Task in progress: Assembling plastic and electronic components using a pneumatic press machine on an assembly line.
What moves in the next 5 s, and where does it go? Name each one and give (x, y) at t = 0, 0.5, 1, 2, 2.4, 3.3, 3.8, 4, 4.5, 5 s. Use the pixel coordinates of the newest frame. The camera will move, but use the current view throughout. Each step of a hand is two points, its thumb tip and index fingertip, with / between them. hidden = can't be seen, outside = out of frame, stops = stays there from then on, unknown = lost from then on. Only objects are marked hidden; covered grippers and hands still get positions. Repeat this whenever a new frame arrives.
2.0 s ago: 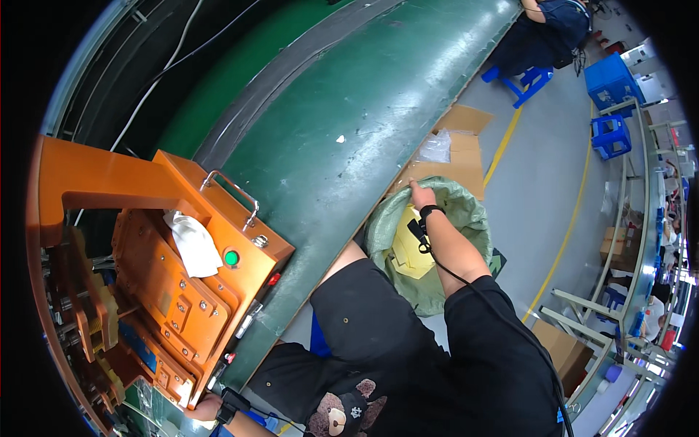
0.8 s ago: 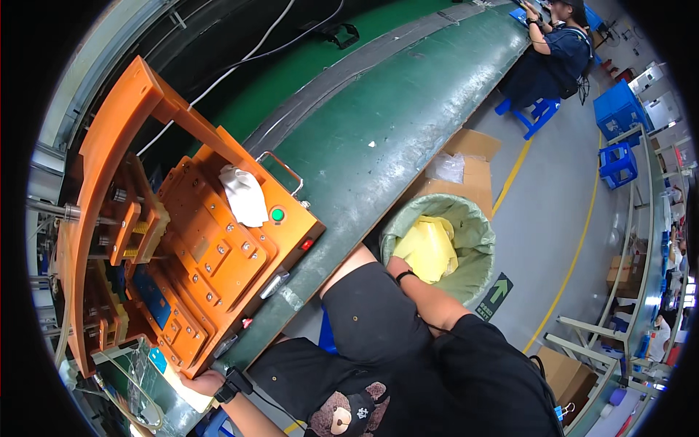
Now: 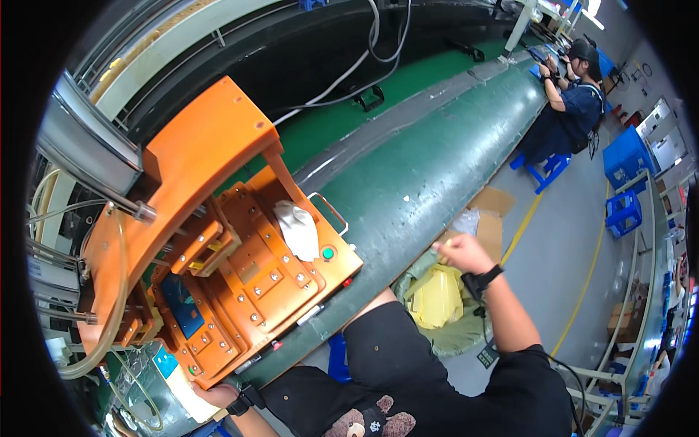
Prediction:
black plastic phone frame: (365, 96) (365, 96) (344, 144) (280, 341) (201, 328) (189, 349) stops
yellow backing sheet: (186, 388) (186, 388) (186, 388) (186, 388) (186, 388) (186, 388) (185, 380) (184, 382) (233, 421) (288, 410)
blue adhesive film: (165, 362) (165, 362) (165, 362) (165, 362) (165, 362) (165, 362) (165, 362) (163, 364) (207, 412) (251, 421)
left hand: (188, 384)/(187, 368) (193, 386)/(191, 366) (197, 391)/(190, 366) (315, 425)/(282, 401) (214, 365)/(185, 335) (230, 389)/(193, 366) (223, 399)/(209, 392) (212, 402)/(205, 398) (274, 434)/(252, 428) (245, 432)/(241, 430)
right hand: (436, 245)/(445, 257) (362, 123)/(377, 104) (343, 114)/(360, 92) (337, 411)/(287, 391) (290, 376)/(271, 362) (308, 387)/(292, 377) (286, 401)/(271, 392) (270, 404)/(258, 396) (233, 402)/(232, 401) (305, 396)/(299, 391)

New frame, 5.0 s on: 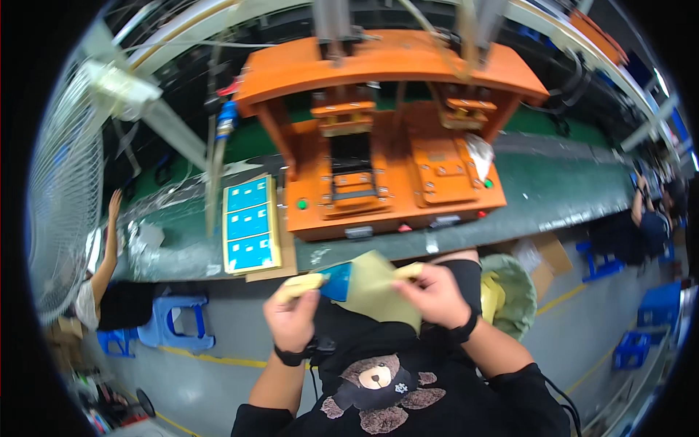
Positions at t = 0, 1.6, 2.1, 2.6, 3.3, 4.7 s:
black plastic phone frame: (352, 167) (553, 185) (498, 142) hidden hidden hidden
blue adhesive film: (335, 281) (350, 180) (342, 165) (353, 167) (351, 160) (351, 160)
left hand: (312, 292)/(313, 287) (326, 150)/(324, 138) (293, 110)/(311, 98) (290, 101)/(294, 79) (320, 119)/(305, 104) (437, 309)/(444, 251)
right hand: (403, 284)/(398, 278) (588, 217)/(583, 206) (510, 145)/(502, 145) (497, 139)/(493, 143) (498, 138)/(495, 143) (534, 262)/(521, 246)

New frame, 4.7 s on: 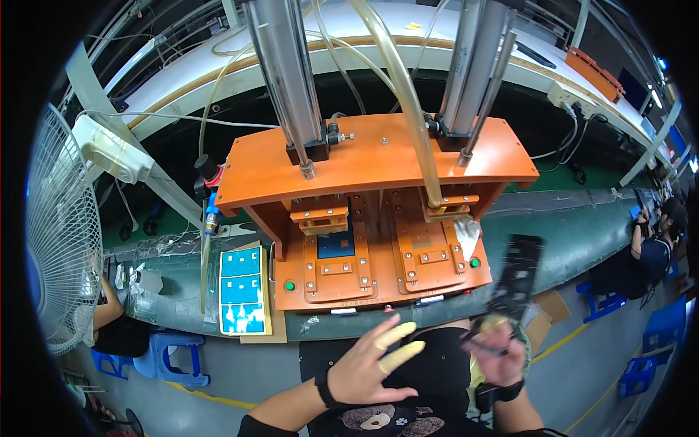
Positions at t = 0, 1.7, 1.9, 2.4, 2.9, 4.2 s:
black plastic phone frame: (513, 290) (340, 263) (340, 263) (340, 263) (340, 263) (523, 221)
blue adhesive film: (335, 244) hidden hidden hidden hidden (517, 214)
blue adhesive film: (242, 318) (242, 318) (242, 318) (249, 323) (186, 306) (332, 260)
left hand: (410, 389)/(417, 344) (274, 321)/(250, 294) (270, 329)/(250, 309) (274, 335)/(264, 322) (164, 317)/(164, 315) (307, 232)/(309, 217)
right hand: (513, 343)/(502, 327) (380, 362)/(373, 348) (349, 364)/(342, 352) (275, 328)/(280, 330) (270, 329)/(274, 328) (544, 252)/(538, 248)

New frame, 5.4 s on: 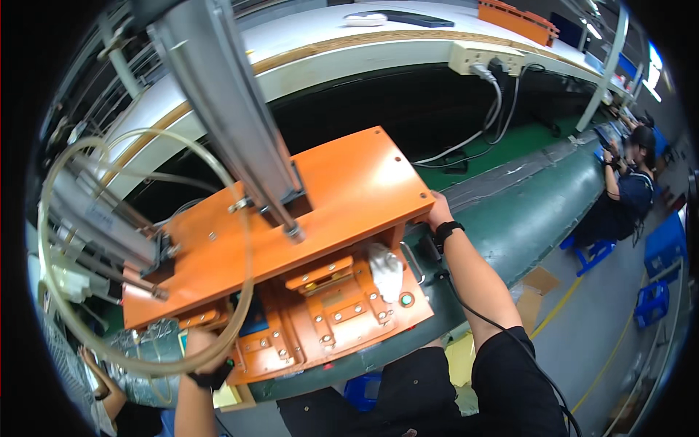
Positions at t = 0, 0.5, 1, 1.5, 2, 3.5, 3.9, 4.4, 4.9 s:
black plastic phone frame: hidden (447, 163) (455, 172) (499, 308) (289, 382) (294, 363) (254, 359) (250, 341) (241, 345)
left hand: (237, 332)/(226, 307) (246, 375)/(230, 351) (247, 374)/(233, 354) (295, 410)/(276, 395) (308, 425)/(291, 399) (276, 427)/(247, 374) (267, 391)/(249, 354) (255, 365)/(251, 328) (254, 383)/(236, 359)
right hand: (418, 192)/(415, 193) (437, 179)/(453, 173) (454, 164)/(464, 170) (481, 357)/(474, 318) (345, 419)/(304, 391) (338, 406)/(306, 385) (310, 389)/(281, 375) (350, 412)/(331, 399) (338, 421)/(319, 406)

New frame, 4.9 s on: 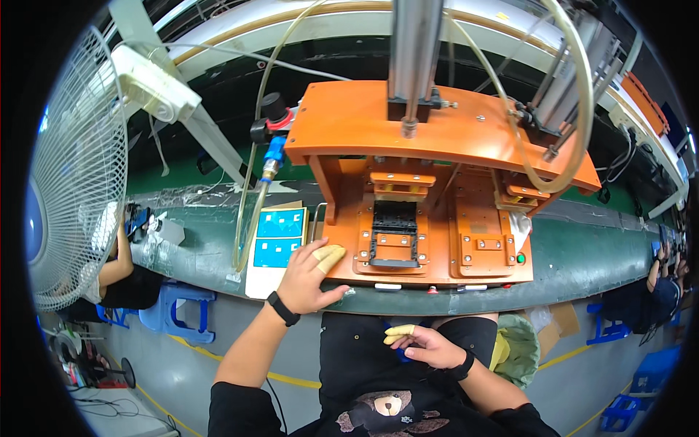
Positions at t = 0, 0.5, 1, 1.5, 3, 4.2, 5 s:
blue adhesive film: (275, 253) (278, 252) (251, 236) (241, 315) (376, 218) hidden (397, 216)
left hand: (341, 286)/(339, 253) (309, 272)/(298, 253) (234, 231)/(232, 231) (224, 317)/(220, 308) (359, 171)/(360, 156) (374, 242)/(374, 209) (374, 266)/(354, 233)
right hand: (403, 353)/(389, 333) (334, 337)/(323, 313) (303, 328)/(294, 295) (387, 282)/(384, 258) (533, 193)/(524, 194) (530, 197)/(525, 196) (544, 176)/(559, 178)

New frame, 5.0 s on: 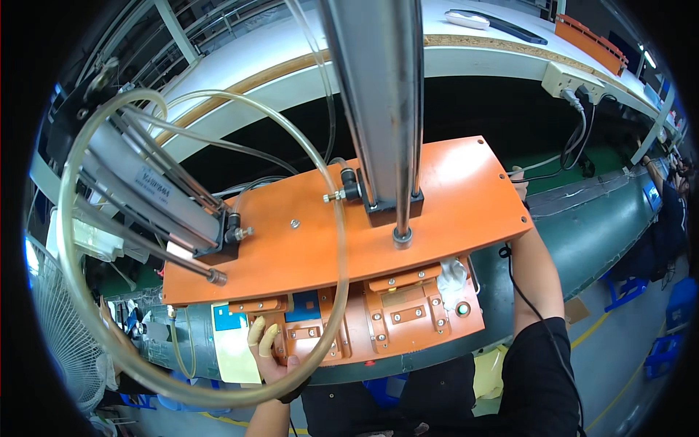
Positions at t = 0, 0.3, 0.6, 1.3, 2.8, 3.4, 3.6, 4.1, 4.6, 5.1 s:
black plastic phone frame: hidden (538, 220) (545, 319) (306, 341) (298, 325) (298, 325) (298, 325) (298, 325) (298, 325) (297, 319)
yellow backing sheet: (235, 341) (235, 341) (235, 341) (235, 341) (244, 334) (297, 386) (321, 398) (374, 406) (508, 367) hidden
blue adhesive film: (228, 318) (228, 318) (228, 318) (228, 318) (228, 318) (266, 377) (275, 388) (333, 395) (340, 403) (316, 380)
left hand: (297, 354)/(274, 326) (291, 348)/(274, 325) (340, 401)/(321, 376) (307, 372)/(303, 337) (262, 370)/(253, 361) (311, 428)/(302, 419) (299, 418)/(282, 406) (342, 427)/(338, 422) (297, 413)/(298, 408) (288, 391)/(290, 385)
right hand: (496, 177)/(515, 171) (548, 227)/(543, 232) (532, 364)/(526, 344) (380, 399)/(354, 377) (358, 403)/(347, 386) (293, 391)/(288, 385) (306, 410)/(298, 398) (368, 434)/(362, 421) (521, 376)/(517, 377) (326, 367)/(315, 350)

